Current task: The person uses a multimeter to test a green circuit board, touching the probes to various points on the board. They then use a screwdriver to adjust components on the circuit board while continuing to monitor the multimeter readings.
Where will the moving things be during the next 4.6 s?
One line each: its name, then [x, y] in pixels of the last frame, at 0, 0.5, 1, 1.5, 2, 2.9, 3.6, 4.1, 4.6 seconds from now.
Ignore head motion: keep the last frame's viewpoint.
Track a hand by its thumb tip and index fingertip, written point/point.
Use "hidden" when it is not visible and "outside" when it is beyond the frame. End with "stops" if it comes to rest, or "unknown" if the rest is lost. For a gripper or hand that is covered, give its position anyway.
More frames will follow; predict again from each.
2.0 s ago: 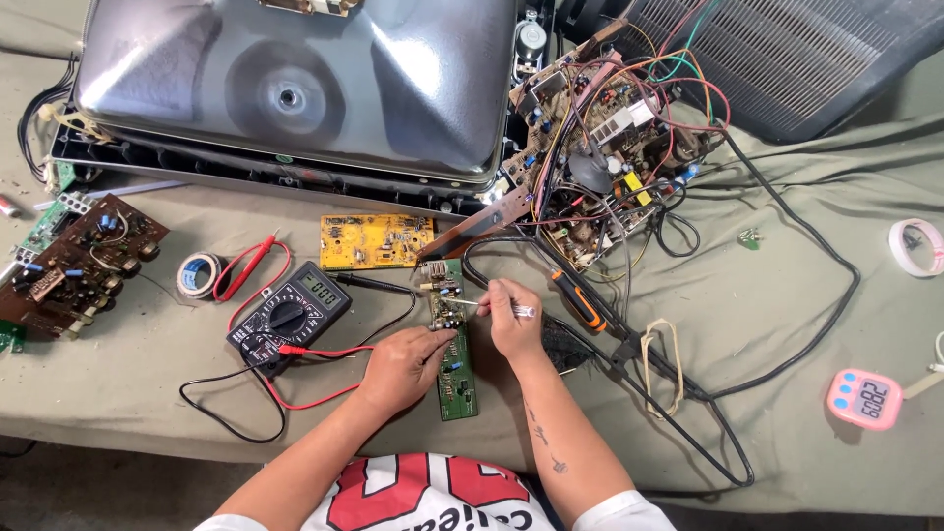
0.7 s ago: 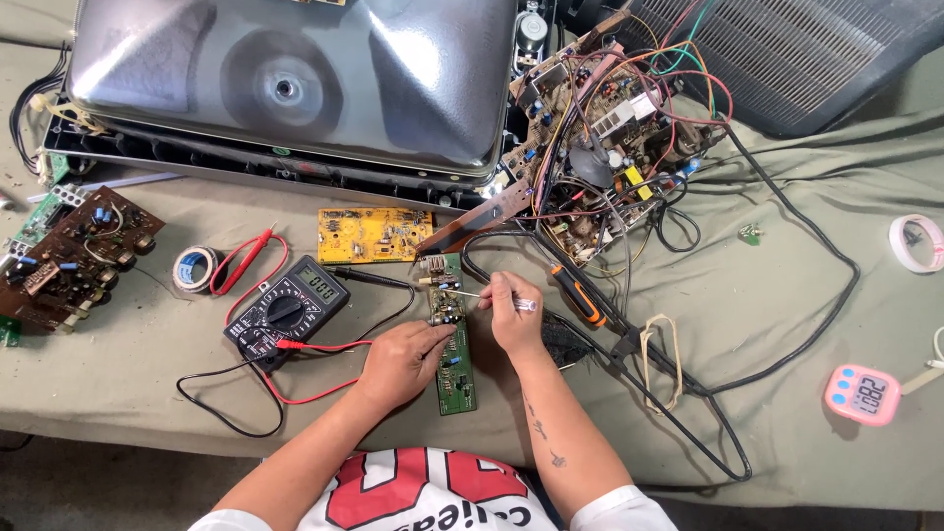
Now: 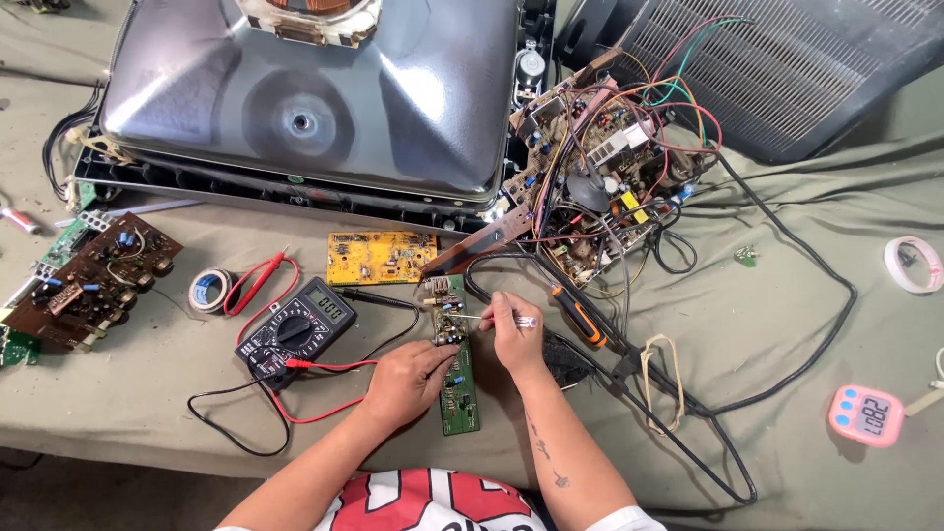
left hand: [452, 355]/[455, 351] [442, 351]/[451, 348] [440, 350]/[450, 345] [444, 354]/[452, 350] [435, 347]/[447, 338] [430, 353]/[448, 343] [442, 356]/[452, 347] stops

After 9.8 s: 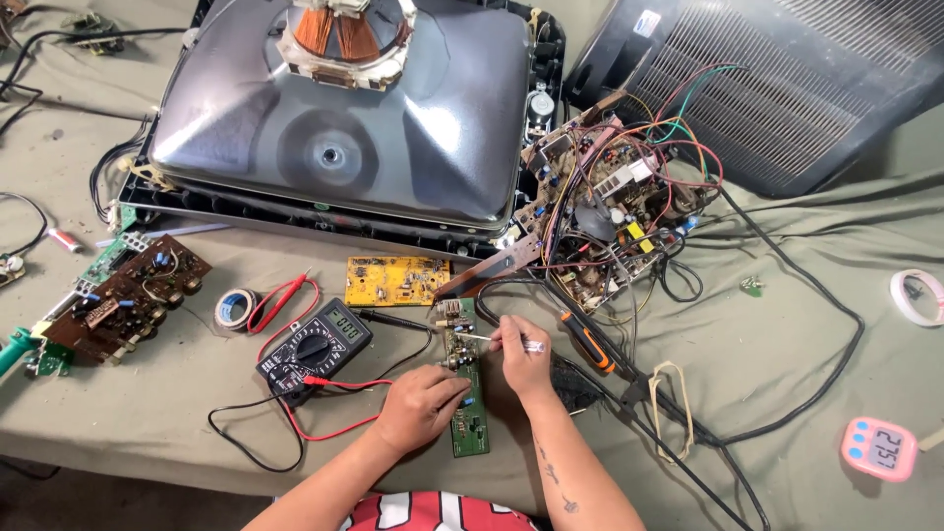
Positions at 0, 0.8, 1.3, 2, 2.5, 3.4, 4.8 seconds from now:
right hand: [504, 320]/[491, 342] [523, 330]/[503, 353] [513, 319]/[496, 342] [507, 320]/[491, 343] stops

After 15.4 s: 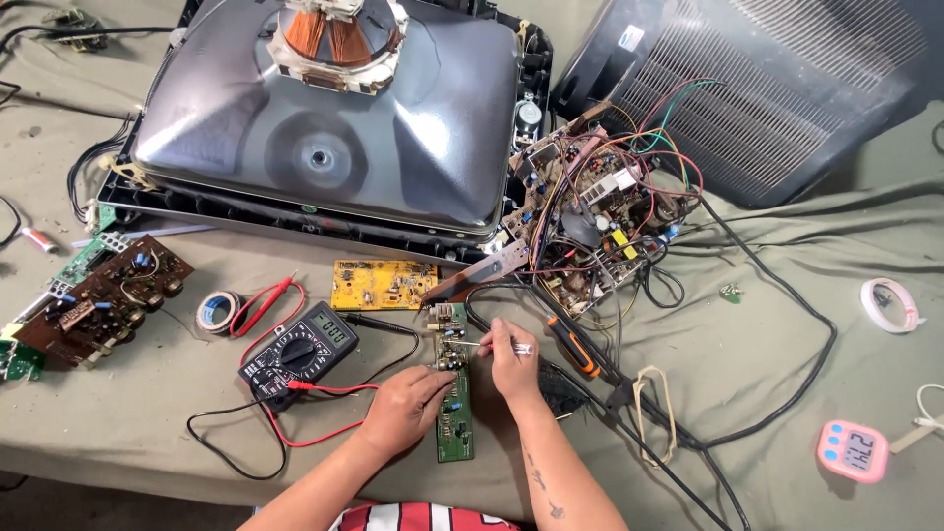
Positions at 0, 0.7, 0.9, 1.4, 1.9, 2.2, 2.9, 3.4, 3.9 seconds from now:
small screwdriver with clear handle: [488, 345] [492, 344] [489, 343] [498, 339] [497, 342] [498, 343] [499, 339] [542, 390] [513, 356]
left hand: [449, 386]/[455, 375] [443, 383]/[453, 380] [443, 382]/[453, 380] [444, 381]/[452, 380] [446, 381]/[453, 379] [444, 383]/[448, 380] [220, 415]/[222, 409] [149, 409]/[148, 404] [263, 359]/[252, 341]
right hand: [496, 321]/[481, 347] [498, 317]/[483, 342] [494, 318]/[480, 342] [510, 312]/[491, 338] [504, 315]/[489, 339] [505, 315]/[488, 341] [508, 321]/[491, 343] [552, 377]/[535, 391] [508, 357]/[505, 349]

